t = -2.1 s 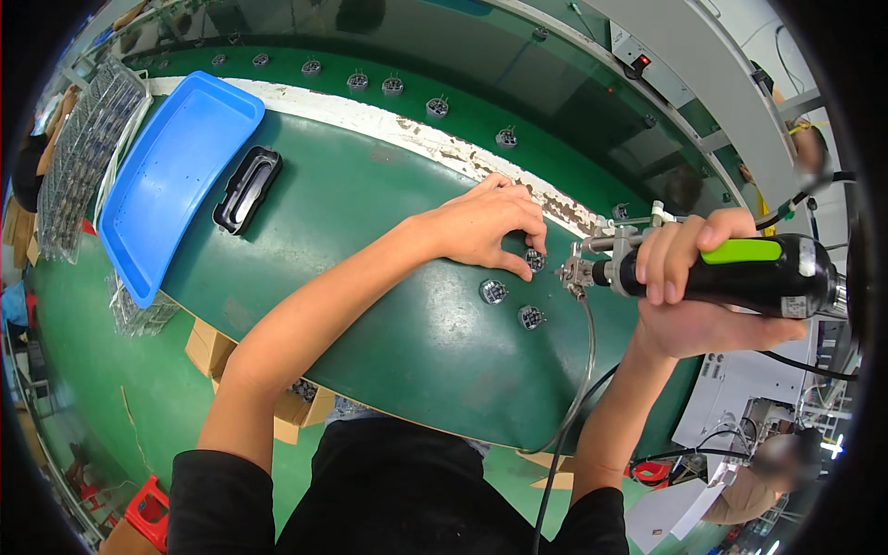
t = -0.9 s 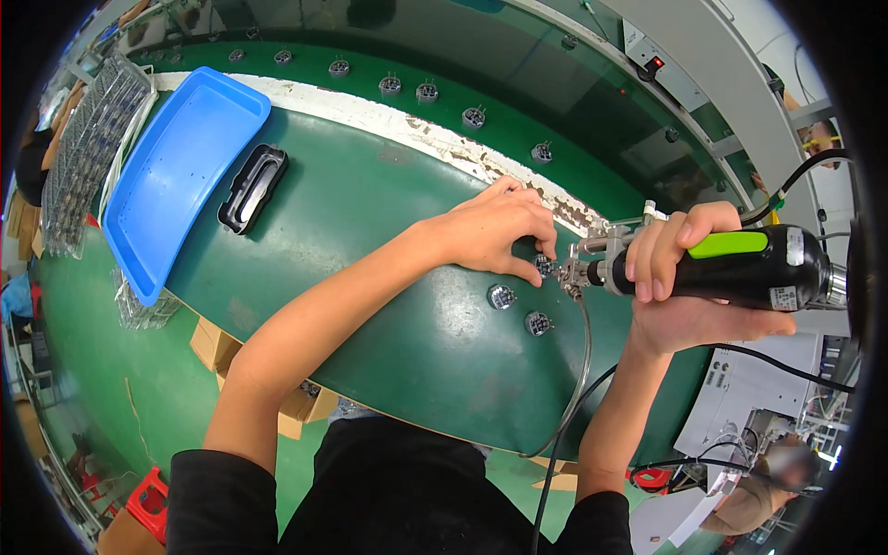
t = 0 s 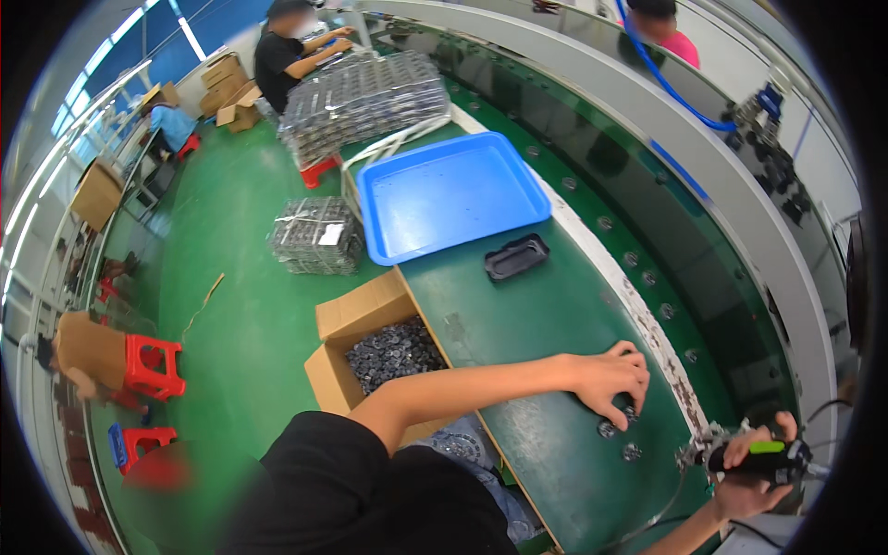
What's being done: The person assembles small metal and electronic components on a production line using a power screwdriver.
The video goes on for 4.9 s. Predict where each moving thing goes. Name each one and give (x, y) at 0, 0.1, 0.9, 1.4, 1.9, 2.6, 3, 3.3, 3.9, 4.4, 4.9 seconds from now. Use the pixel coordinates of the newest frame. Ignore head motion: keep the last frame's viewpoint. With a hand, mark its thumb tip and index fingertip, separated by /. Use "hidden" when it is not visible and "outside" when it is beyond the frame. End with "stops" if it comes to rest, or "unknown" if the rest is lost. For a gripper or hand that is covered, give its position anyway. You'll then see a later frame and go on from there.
black and green power screwdriver: (749, 456) (751, 460) (765, 437) (757, 437) (753, 437) (754, 417) (753, 417) (758, 452) (752, 441) (750, 437) (753, 429)
small round metal component: (666, 311) (666, 311) (680, 390) (665, 415) (663, 416) (661, 417) stops
left hand: (615, 431)/(630, 414) (617, 420)/(635, 399) (656, 400)/(670, 385) (634, 434)/(650, 419) (634, 435)/(649, 420) (634, 434)/(645, 414) stops
right hand: (789, 485)/(782, 408) (787, 484)/(776, 405) (795, 491)/(762, 411) (781, 502)/(750, 415) (778, 502)/(745, 415) (790, 466)/(743, 401) (791, 471)/(746, 406) unknown

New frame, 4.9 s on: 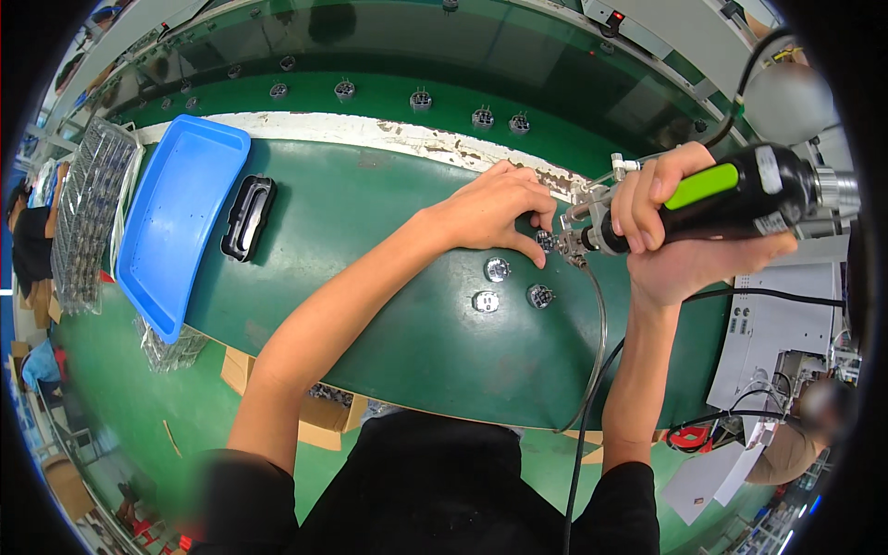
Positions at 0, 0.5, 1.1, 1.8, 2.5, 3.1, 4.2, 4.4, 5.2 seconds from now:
black and green power screwdriver: (701, 203) (773, 263) (747, 241) (731, 207) (704, 202) (690, 185) (716, 240) (719, 239) (701, 215)
small round metal component: (544, 240) (524, 265) (497, 294) stops
small round metal component: (481, 118) (481, 118) (505, 126) (552, 259) stops
left hand: (537, 266)/(534, 230) (521, 282)/(522, 242) (512, 136)/(494, 114) (535, 270)/(548, 244) (534, 270)/(538, 242) (535, 270)/(536, 243) (534, 269)/(544, 244) stops

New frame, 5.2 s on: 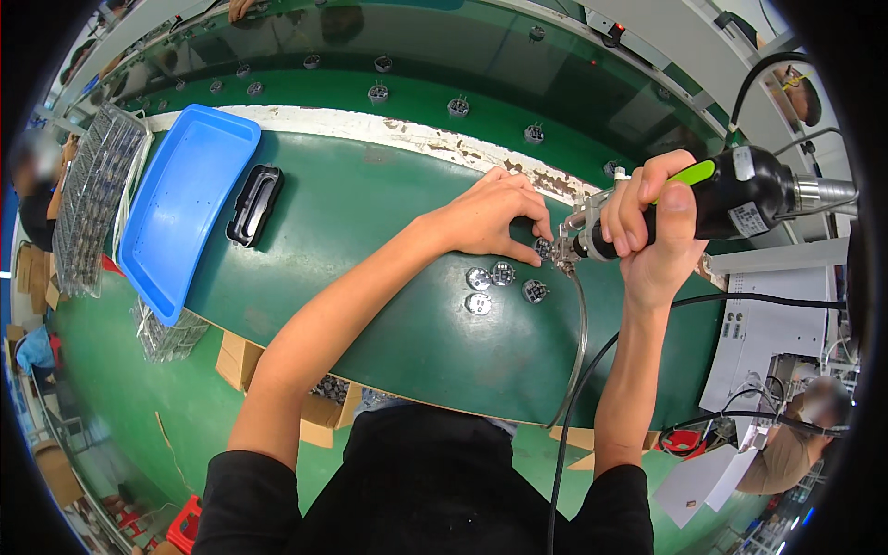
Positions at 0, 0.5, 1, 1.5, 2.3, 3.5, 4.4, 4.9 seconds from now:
black and green power screwdriver: (687, 204) (739, 231) (707, 206) (731, 243) (694, 207) (668, 165) (706, 236) (699, 226)
small round metal component: (542, 248) (492, 261) (476, 267) stops
small round metal component: (458, 107) (458, 107) (494, 157) (530, 215) (536, 246) stops
left hand: (531, 266)/(539, 241) (491, 273)/(504, 242) (502, 128)/(485, 112) (533, 236)/(537, 210) (527, 270)/(522, 242) (528, 269)/(515, 238) (527, 268)/(538, 239) (529, 270)/(538, 239)
right hand: (668, 178)/(644, 187) (772, 216)/(725, 201) (724, 176)/(696, 180) (764, 238)/(716, 215) (722, 198)/(654, 182) (652, 130)/(625, 146) (721, 216)/(666, 208) (714, 201)/(660, 196)

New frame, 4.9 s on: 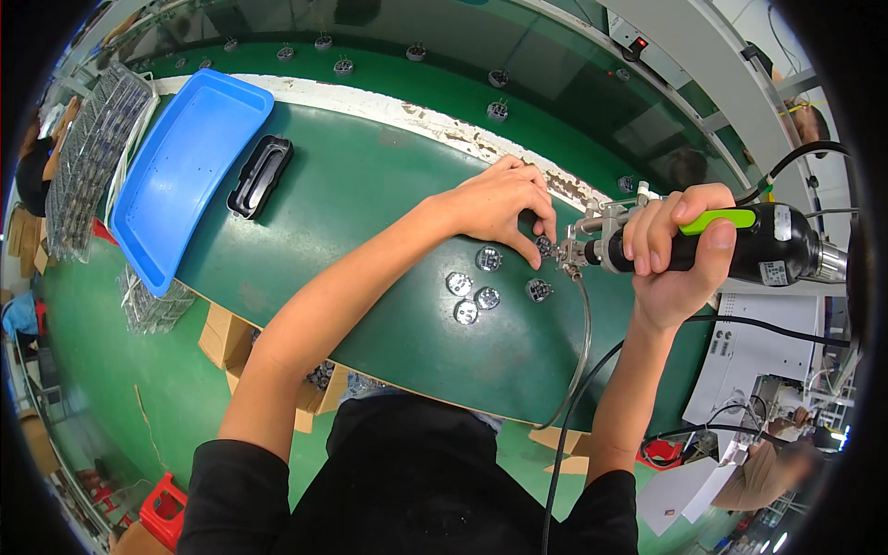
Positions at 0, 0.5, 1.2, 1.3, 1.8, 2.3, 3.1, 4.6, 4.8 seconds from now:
black and green power screwdriver: (713, 244) (709, 244) (703, 229) (701, 226) (694, 214) (746, 273) (737, 250) (703, 228) (700, 228)
small round metal component: (542, 246) (543, 245) (544, 245) (543, 245) (542, 246) (503, 265) stops
small round metal component: (497, 111) (497, 111) (497, 111) (497, 111) (497, 111) (497, 111) (567, 240) (548, 247) (545, 246)
right hand: (730, 223)/(679, 212) (723, 223)/(675, 213) (702, 204)/(662, 199) (704, 199)/(661, 202) (694, 182)/(659, 187) (780, 272)/(733, 220) (811, 331)/(717, 211) (794, 296)/(675, 197) (792, 297)/(673, 197)

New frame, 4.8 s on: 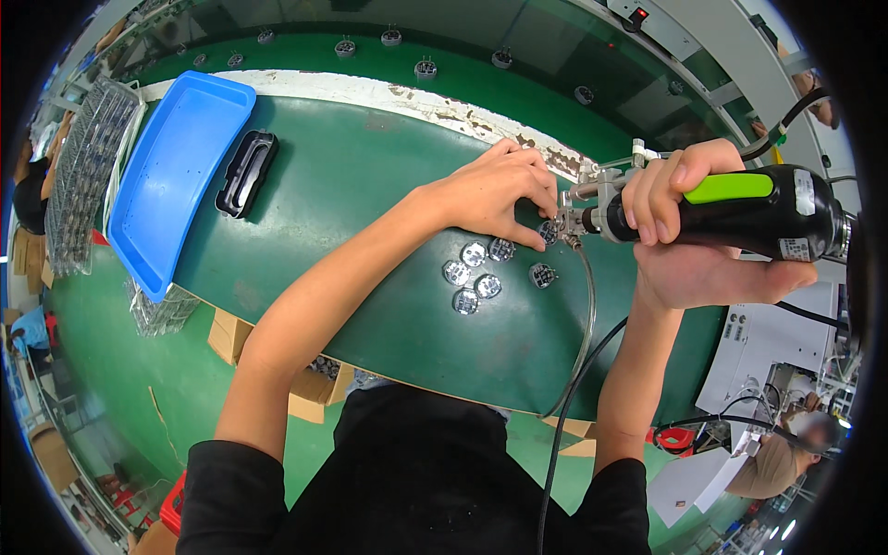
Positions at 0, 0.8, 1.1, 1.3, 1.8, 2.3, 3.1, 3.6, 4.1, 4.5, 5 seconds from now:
black and green power screwdriver: (719, 212) (696, 151) (748, 213) (771, 275) (730, 235) (723, 228) (718, 215) (761, 252) (756, 234) (777, 248) (740, 227)
small round metal component: (548, 230) (552, 233) (549, 233) (551, 234) (548, 235) (544, 233) (548, 233) (529, 266) stops
small round metal component: (425, 68) (425, 68) (425, 68) (425, 68) (425, 68) (425, 68) (425, 68) (425, 68) (521, 97) (572, 220) (563, 247)
left hand: (535, 251)/(538, 220) (534, 247)/(535, 219) (532, 247)/(540, 220) (534, 248)/(550, 222) (537, 251)/(550, 221) (537, 250)/(548, 222) (536, 250)/(548, 223) (503, 242)/(515, 217) (524, 106)/(506, 86) (539, 222)/(551, 201) (532, 254)/(539, 226)
right hand: (816, 295)/(689, 176) (815, 201)/(653, 116) (852, 316)/(733, 152) unknown

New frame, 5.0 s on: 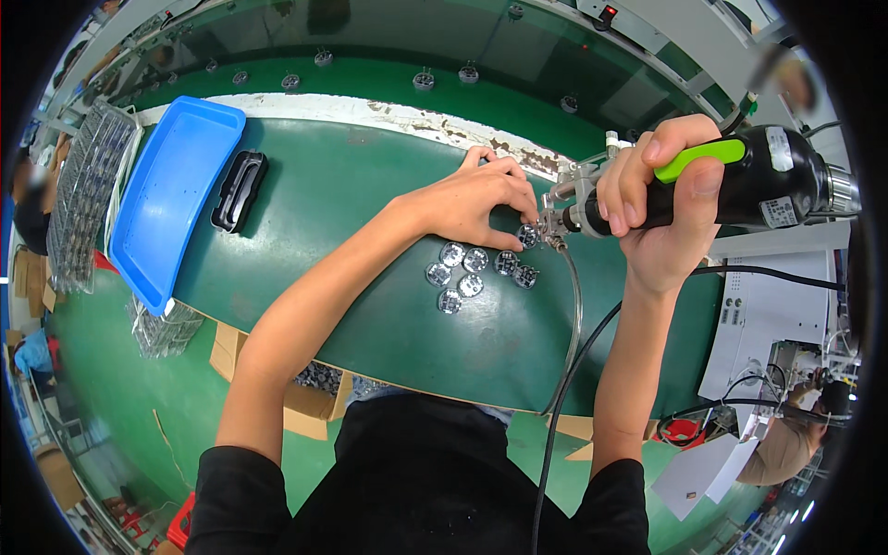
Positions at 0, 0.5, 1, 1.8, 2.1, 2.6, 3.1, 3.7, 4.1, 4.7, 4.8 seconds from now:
black and green power screwdriver: (698, 186) (679, 181) (670, 166) (657, 144) (728, 224) (689, 203) (686, 200) (682, 195) (677, 174) (742, 203) (741, 197)
small round metal component: (529, 234) (521, 236) (519, 236) (518, 235) (515, 235) (514, 235) (515, 234) (517, 233) (519, 234) (493, 246) (493, 246)
left hand: (513, 253)/(519, 226) (516, 254)/(513, 226) (516, 254)/(518, 226) (519, 257)/(515, 223) (515, 255)/(526, 228) (518, 253)/(531, 228) (517, 253)/(532, 228) (518, 253)/(531, 228) (518, 253)/(532, 227) (477, 215)/(491, 192) (496, 169)/(495, 147)
right hand: (717, 165)/(646, 149) (682, 158)/(632, 148) unknown

